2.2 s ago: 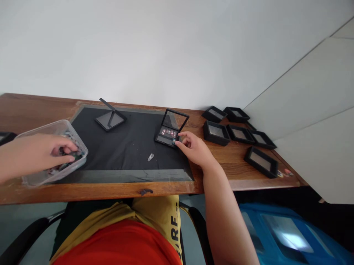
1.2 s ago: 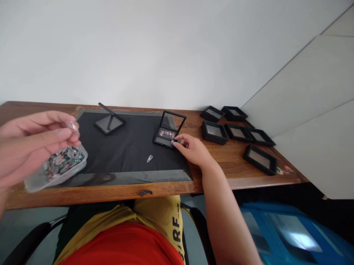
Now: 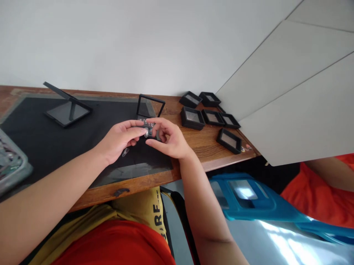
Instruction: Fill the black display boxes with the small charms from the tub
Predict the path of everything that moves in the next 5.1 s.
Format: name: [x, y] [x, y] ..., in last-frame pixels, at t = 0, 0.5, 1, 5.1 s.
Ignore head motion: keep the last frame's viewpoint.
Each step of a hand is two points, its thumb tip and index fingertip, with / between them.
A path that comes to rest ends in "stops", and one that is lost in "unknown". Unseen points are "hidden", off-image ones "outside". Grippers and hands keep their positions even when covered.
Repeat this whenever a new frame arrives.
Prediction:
left hand: [150, 131]/[146, 126] [149, 132]/[144, 125] [133, 123]/[133, 121] unknown
right hand: [146, 142]/[145, 124] [143, 140]/[142, 129] [143, 131]/[145, 124] [164, 121]/[154, 131]

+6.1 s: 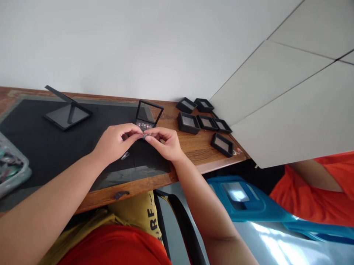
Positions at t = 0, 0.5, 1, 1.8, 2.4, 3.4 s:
small teal charm: [145, 136] [149, 137] [147, 136] [139, 130] [140, 132] [145, 133]
left hand: [142, 134]/[143, 136] [143, 136]/[146, 138] [142, 134]/[145, 135] [131, 121]/[134, 125] [125, 118]/[133, 131] unknown
right hand: [144, 138]/[142, 135] [141, 145]/[142, 135] [142, 141]/[139, 134] [139, 129]/[139, 125] [140, 134]/[141, 127] [170, 111]/[170, 124]

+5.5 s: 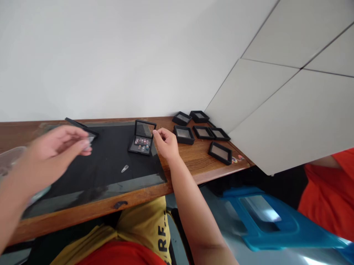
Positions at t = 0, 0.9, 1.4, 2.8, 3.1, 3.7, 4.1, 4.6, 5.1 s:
small pale gray charm: hidden [135, 148] [135, 148] [128, 143] [132, 145] stops
right hand: [153, 131]/[156, 139] [133, 147]/[136, 147] [132, 149]/[136, 148] [134, 145]/[136, 147] [137, 144]/[138, 147] [137, 143]/[137, 146] [137, 145]/[138, 147] [138, 146]/[139, 146] [138, 148]/[139, 147]

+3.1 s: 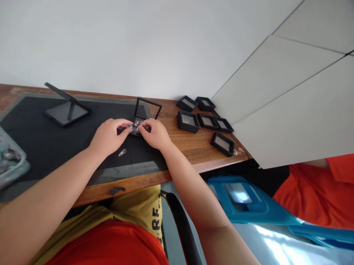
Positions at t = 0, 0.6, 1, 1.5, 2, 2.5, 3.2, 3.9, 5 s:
left hand: [130, 129]/[133, 125] [132, 130]/[134, 126] [132, 129]/[133, 126] [132, 129]/[133, 126] [132, 130]/[128, 128] [132, 130]/[129, 132] [131, 129]/[128, 130] [136, 134]/[134, 134] [129, 119]/[133, 130]
right hand: [139, 127]/[140, 130] [138, 126]/[139, 129] [139, 128]/[139, 131] [139, 129]/[140, 129] [140, 131]/[140, 130] [139, 132]/[139, 131] [146, 129]/[144, 125] [151, 131]/[148, 121] [149, 132]/[147, 126]

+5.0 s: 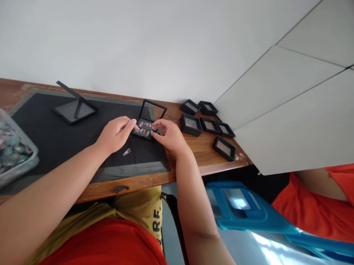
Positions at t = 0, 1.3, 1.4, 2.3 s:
left hand: [136, 119]/[138, 131] [138, 123]/[138, 129] [141, 123]/[140, 129] [136, 137]/[131, 127]
right hand: [153, 133]/[152, 128] [155, 127]/[154, 124] [160, 122]/[161, 122] [159, 115]/[159, 126]

